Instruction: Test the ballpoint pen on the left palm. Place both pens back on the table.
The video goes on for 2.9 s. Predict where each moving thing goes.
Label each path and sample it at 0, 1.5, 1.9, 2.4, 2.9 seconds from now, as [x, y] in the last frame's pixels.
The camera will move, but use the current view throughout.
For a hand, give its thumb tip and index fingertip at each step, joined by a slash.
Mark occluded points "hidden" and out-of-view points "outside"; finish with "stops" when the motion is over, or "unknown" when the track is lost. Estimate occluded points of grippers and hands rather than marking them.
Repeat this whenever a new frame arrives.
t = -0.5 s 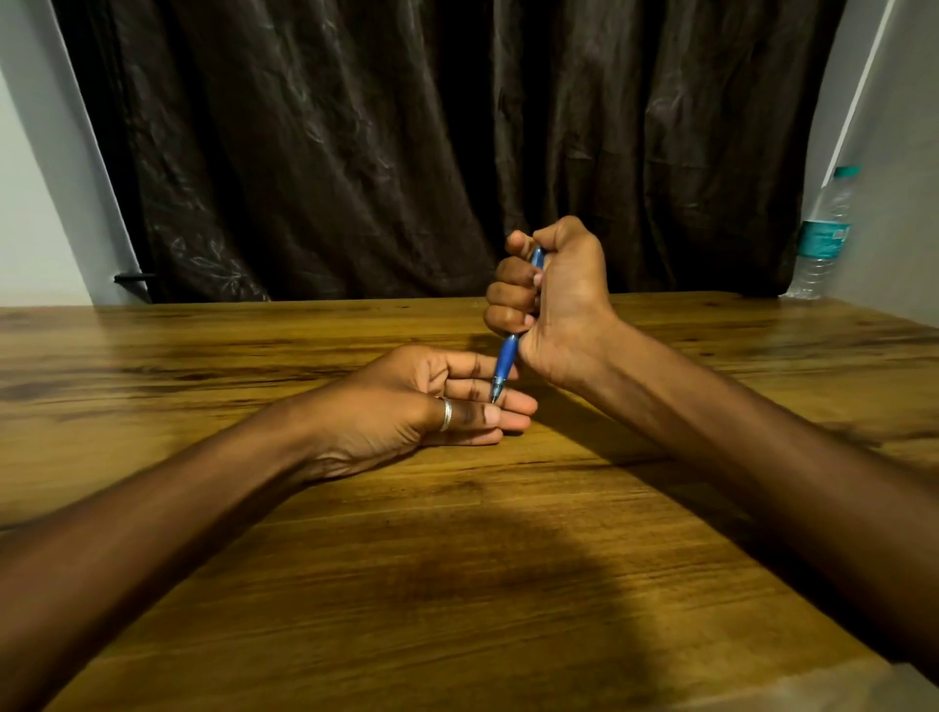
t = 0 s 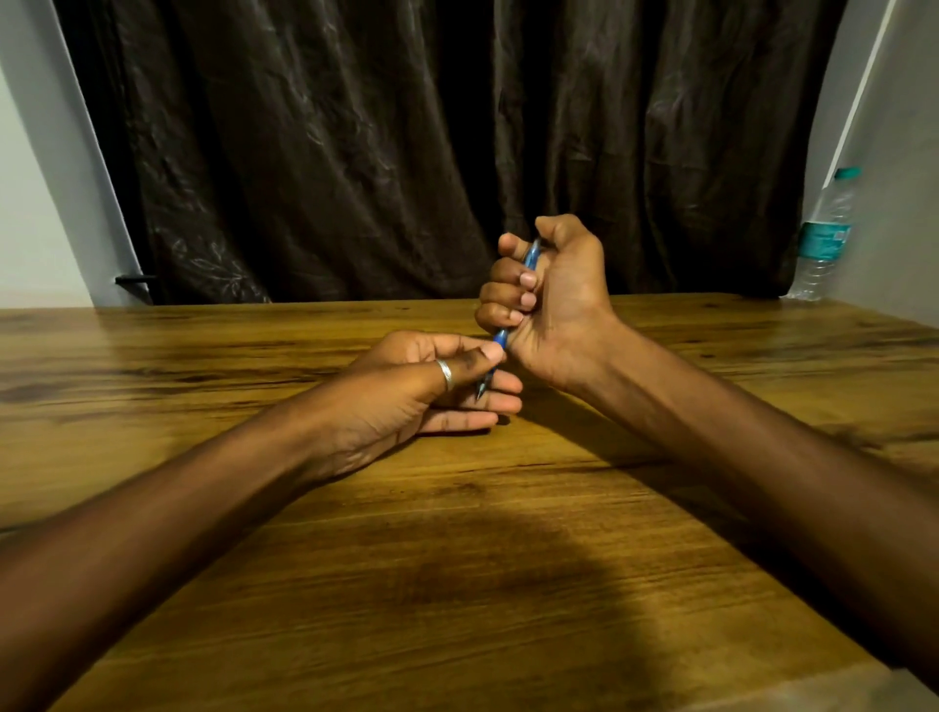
blue ballpoint pen: [508, 323] [497, 389] [492, 392] stops
small green case with white label: hidden [441, 379] [437, 398] [449, 401] [458, 401]
left hand: [500, 358]/[515, 359] [444, 379]/[445, 379] [431, 381]/[444, 359] [445, 387]/[462, 372] [461, 383]/[465, 373]
right hand: [533, 228]/[506, 250] [475, 374]/[494, 380] [472, 385]/[490, 387] [474, 383]/[491, 389] [471, 385]/[484, 385]

